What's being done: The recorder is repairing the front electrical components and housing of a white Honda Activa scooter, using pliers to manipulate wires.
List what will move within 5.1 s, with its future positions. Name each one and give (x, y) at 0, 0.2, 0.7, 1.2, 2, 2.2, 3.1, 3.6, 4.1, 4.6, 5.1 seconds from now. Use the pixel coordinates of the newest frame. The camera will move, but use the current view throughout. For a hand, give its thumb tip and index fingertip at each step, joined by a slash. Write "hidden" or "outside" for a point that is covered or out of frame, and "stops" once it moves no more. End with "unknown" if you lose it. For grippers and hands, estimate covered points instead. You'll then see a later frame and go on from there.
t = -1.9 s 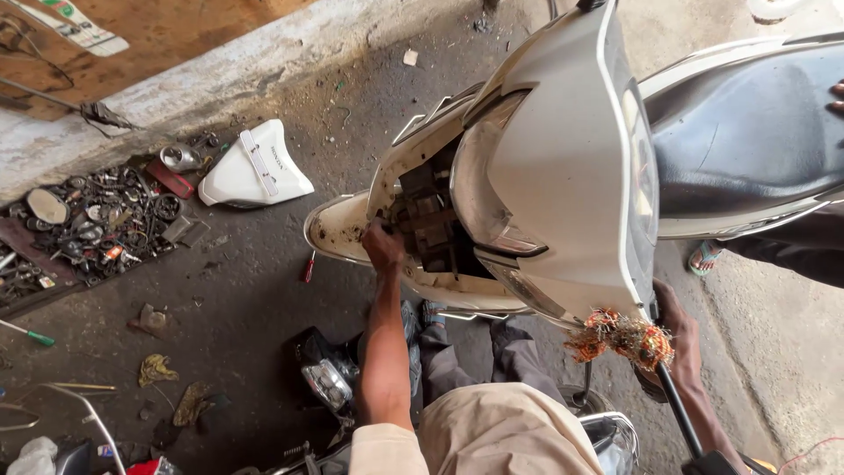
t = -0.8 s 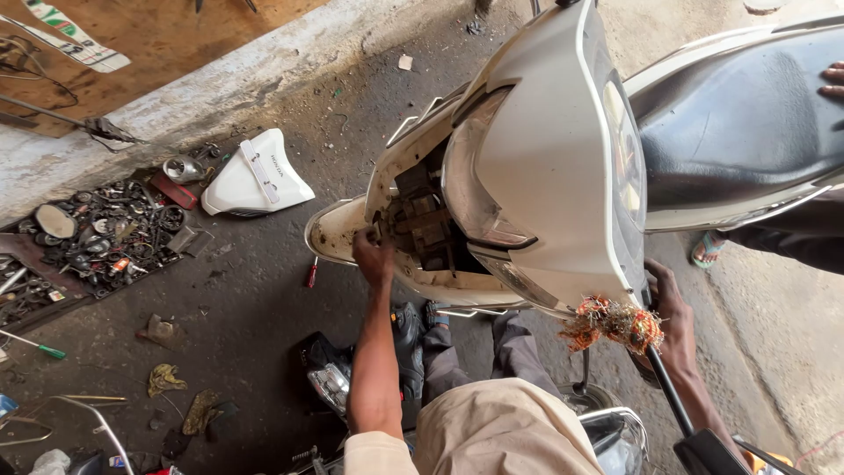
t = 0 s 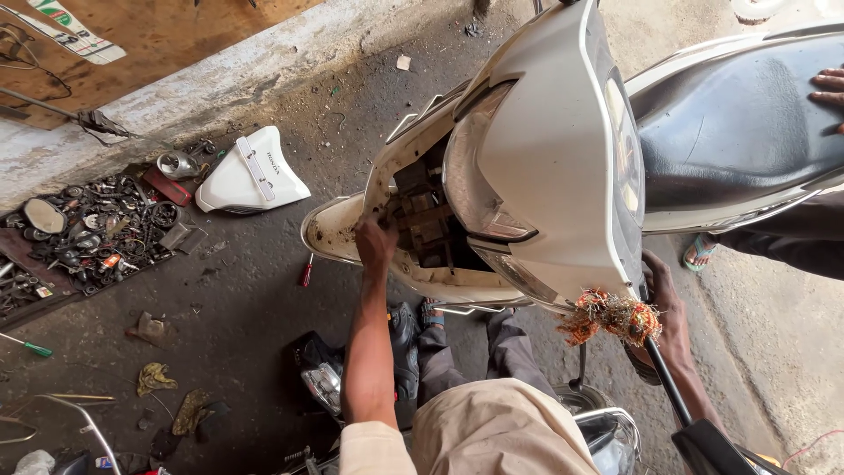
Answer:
left hand: (389, 217)/(381, 217) (392, 235)/(379, 222) (392, 228)/(379, 219) (387, 228)/(375, 221) (388, 223)/(379, 226) (392, 224)/(379, 225) (394, 221)/(377, 209) (390, 221)/(377, 220) (389, 224)/(377, 222) (385, 223)/(378, 223) (383, 229)/(374, 231)
right hand: (614, 296)/(642, 251) (618, 293)/(645, 250) (637, 284)/(646, 255) (624, 287)/(641, 252) (626, 288)/(638, 251) (624, 302)/(638, 261) (619, 286)/(620, 259) (604, 300)/(617, 262) (600, 305)/(627, 265) (611, 319)/(632, 281) (632, 334)/(636, 302)

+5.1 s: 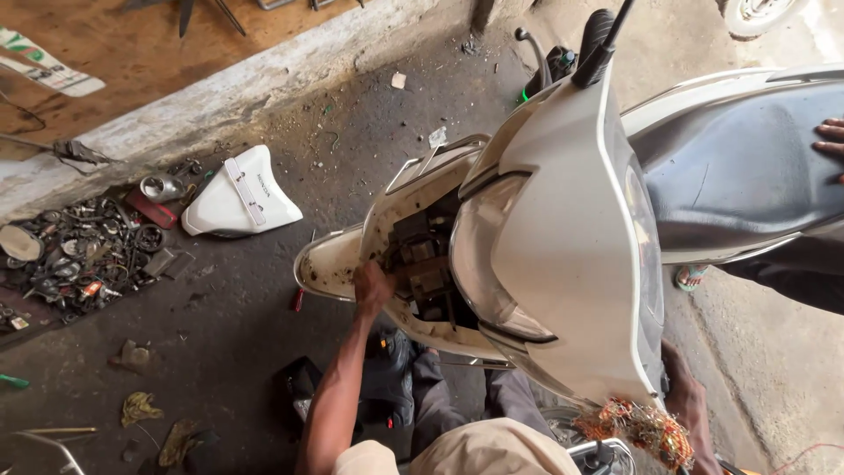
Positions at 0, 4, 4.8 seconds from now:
metal combination pliers: hidden outside (332, 395)
left hand: (385, 271)/(376, 273) outside (439, 310)/(460, 322)
right hand: (651, 375)/(654, 342) (338, 341)/(393, 364) (317, 398)/(327, 385)

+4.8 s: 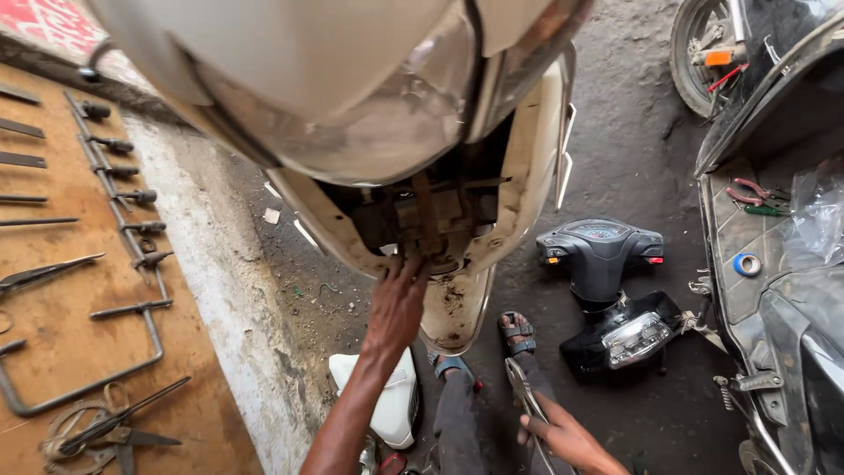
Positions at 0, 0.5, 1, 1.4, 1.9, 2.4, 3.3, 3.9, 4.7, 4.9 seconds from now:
metal combination pliers: (526, 400) (498, 363) (433, 319) (434, 312) (434, 316) (429, 315) (431, 317) (432, 318) stops
left hand: (413, 284)/(427, 261) (414, 280)/(418, 275) (404, 279)/(413, 276) (405, 277)/(416, 274) (402, 280)/(413, 278) (402, 279)/(407, 279) (402, 281)/(408, 283) stops
right hand: (524, 419)/(517, 403) (512, 393)/(483, 357) (448, 342)/(420, 324) (447, 334)/(426, 325) (444, 335)/(425, 331) (437, 328)/(421, 332) (437, 329)/(416, 329) (436, 333)/(433, 347) (441, 337)/(432, 346) (443, 335)/(430, 345)

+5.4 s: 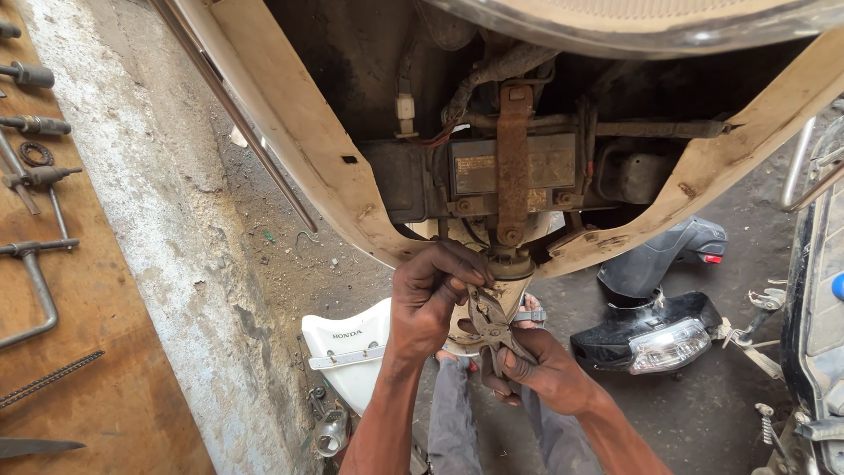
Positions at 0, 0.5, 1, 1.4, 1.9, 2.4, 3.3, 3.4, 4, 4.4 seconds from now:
metal combination pliers: (494, 332) (492, 330) (515, 372) (519, 377) (517, 378) (518, 388) (505, 388) (499, 390) (498, 390) (488, 391)
thin black wire with metal terminal: (485, 288) (487, 286) (485, 264) (470, 243) (455, 240) (450, 221) (445, 227) (445, 230) (458, 227) (464, 224)
left hand: (468, 272)/(472, 280) (471, 274)/(475, 281) (478, 269)/(481, 254) (455, 241)/(476, 234) (439, 239)/(461, 229) (433, 217)/(449, 196) (436, 235)/(449, 223) (438, 238)/(448, 226) (455, 239)/(461, 225) (461, 241)/(471, 225)
right hand: (504, 352)/(466, 347) (505, 353)/(487, 372) (523, 397)/(482, 373) (524, 397)/(490, 378) (525, 394)/(499, 398) (523, 426)/(528, 394) (514, 425)/(509, 392) (506, 418)/(497, 393) (510, 414)/(496, 391) (500, 422)/(488, 396)

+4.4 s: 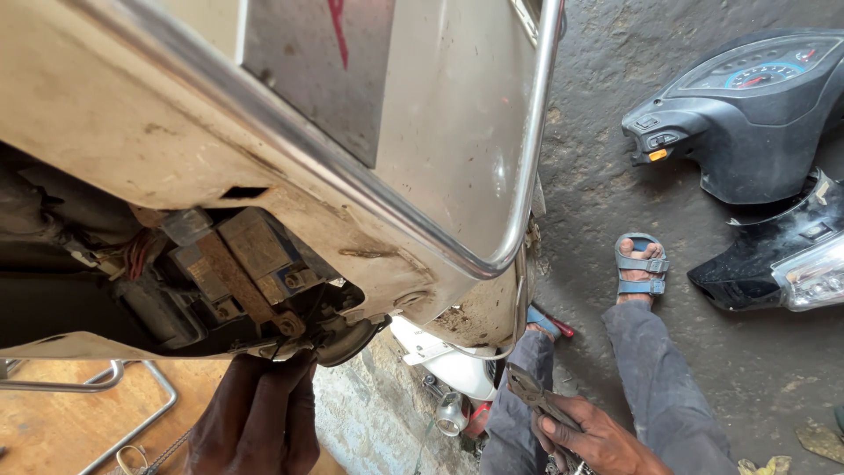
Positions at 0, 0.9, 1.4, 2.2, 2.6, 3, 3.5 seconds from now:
left hand: (306, 365)/(302, 353) (314, 369)/(313, 358) (314, 375)/(316, 358) (317, 383)/(316, 370) (316, 397)/(321, 352) stops
right hand: (557, 437)/(539, 409) (555, 418)/(547, 397) (538, 415)/(540, 432) (540, 414)/(535, 423) stops

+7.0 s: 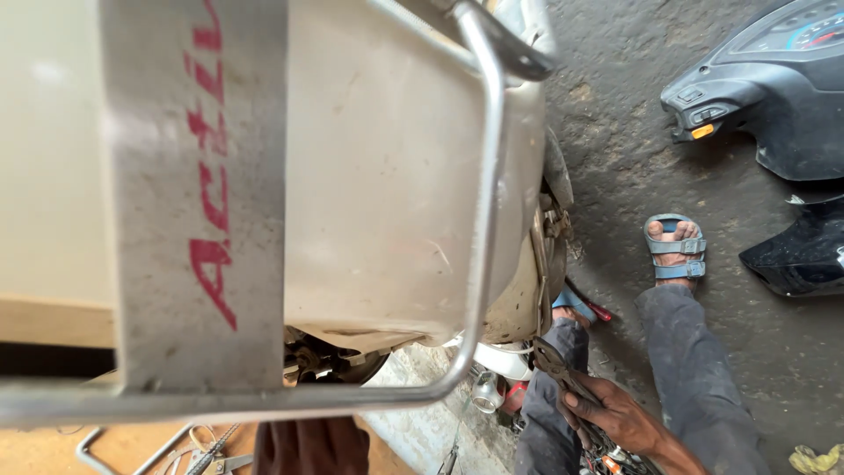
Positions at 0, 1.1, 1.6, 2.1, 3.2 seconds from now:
metal combination pliers: (567, 379) (574, 380) (569, 384) (571, 380) (601, 378)
left hand: (320, 391)/(317, 387) (344, 417)/(327, 394) unknown
right hand: (564, 396)/(565, 408) (573, 397)/(555, 388) (568, 396)/(565, 410) (568, 397)/(556, 399) (598, 406)/(579, 370)

